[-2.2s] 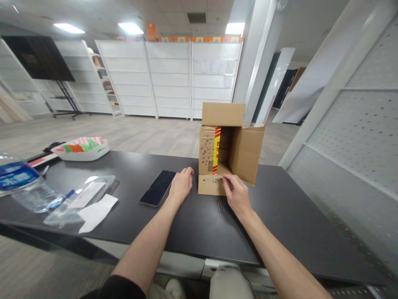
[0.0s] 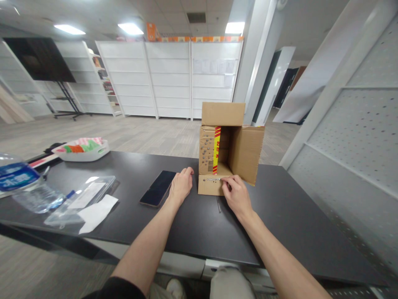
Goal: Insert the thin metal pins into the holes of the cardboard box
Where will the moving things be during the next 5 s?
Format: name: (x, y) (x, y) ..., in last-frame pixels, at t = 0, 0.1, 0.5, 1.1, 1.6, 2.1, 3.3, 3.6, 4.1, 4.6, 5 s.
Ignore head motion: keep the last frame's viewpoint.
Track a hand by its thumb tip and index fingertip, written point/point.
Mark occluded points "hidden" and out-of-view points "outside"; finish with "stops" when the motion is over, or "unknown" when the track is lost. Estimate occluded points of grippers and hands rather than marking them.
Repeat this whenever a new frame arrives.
thin metal pin: (219, 206) (219, 206) (219, 206) (214, 204) (211, 202) (223, 184) (223, 179) stops
right hand: (225, 183)/(220, 181) (225, 184)/(219, 182) (224, 201)/(213, 200) (218, 204)/(213, 209) (217, 204)/(213, 208) (222, 187)/(223, 189) (228, 179)/(227, 178) (228, 179)/(227, 178) (227, 180)/(225, 181) (226, 180)/(223, 182) (225, 181)/(222, 182)

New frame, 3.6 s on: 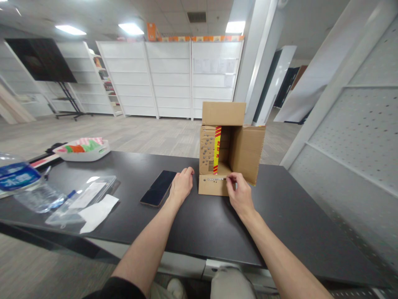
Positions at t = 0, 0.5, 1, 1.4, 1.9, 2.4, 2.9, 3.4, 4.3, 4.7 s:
right hand: (229, 179)/(227, 178) (227, 180)/(226, 181) (227, 180)/(224, 182) (226, 181)/(223, 182) (227, 182)/(224, 182) (227, 182)/(223, 182) (225, 183)/(222, 183) (213, 180)/(210, 178) (209, 181)/(208, 180) (209, 182)/(208, 181)

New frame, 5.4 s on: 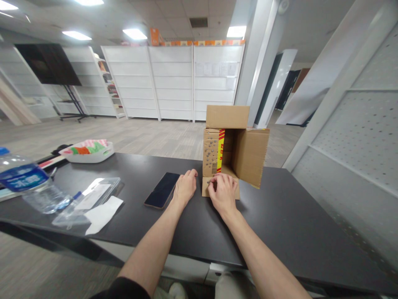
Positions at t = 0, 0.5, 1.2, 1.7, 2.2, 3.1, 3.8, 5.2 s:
thin metal pin: (210, 181) (210, 180) (210, 196) (211, 204) stops
right hand: (213, 183)/(211, 183) (212, 181)/(212, 182) (215, 198)/(212, 201) (215, 211)/(211, 214) (214, 213)/(210, 216) (214, 213)/(209, 215) (217, 191)/(214, 191) (216, 182)/(215, 182)

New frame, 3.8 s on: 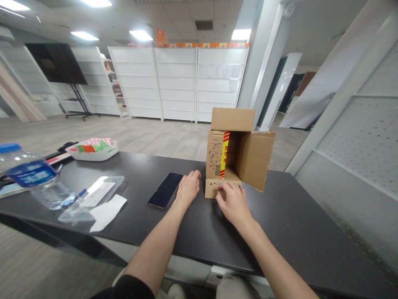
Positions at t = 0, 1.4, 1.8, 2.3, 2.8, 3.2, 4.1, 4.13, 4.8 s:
thin metal pin: hidden (217, 182) (217, 182) (217, 182) (218, 182) (218, 181) (218, 184) (218, 185) (214, 206)
right hand: (220, 193)/(217, 192) (219, 184)/(218, 184) (219, 183)/(218, 184) (219, 183)/(218, 183) (221, 183)/(219, 184) (221, 183)/(217, 182) (221, 187)/(217, 186) (221, 188)/(216, 188) (217, 214)/(212, 216)

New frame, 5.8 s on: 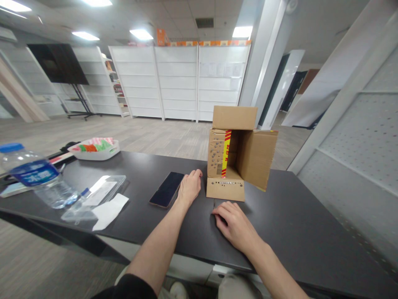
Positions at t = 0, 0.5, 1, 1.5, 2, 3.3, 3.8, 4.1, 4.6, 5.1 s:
right hand: (218, 216)/(212, 216) (218, 214)/(212, 215) (219, 209)/(214, 208) (223, 185)/(221, 184) (223, 186)/(220, 182) (223, 184)/(222, 184) (223, 185)/(220, 183) (223, 185)/(219, 183) (223, 185)/(219, 184) (227, 184)/(223, 183)

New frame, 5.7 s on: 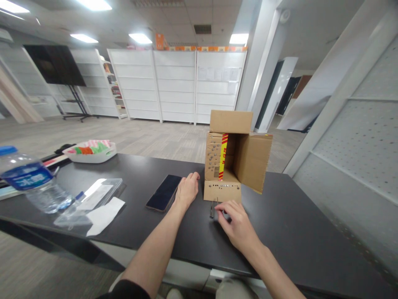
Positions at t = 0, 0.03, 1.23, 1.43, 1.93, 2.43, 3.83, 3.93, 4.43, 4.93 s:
right hand: (220, 211)/(216, 213) (220, 212)/(216, 214) (217, 221)/(212, 223) (216, 220)/(210, 220) (214, 218)/(207, 217) (215, 218)/(208, 217) (222, 188)/(219, 183) stops

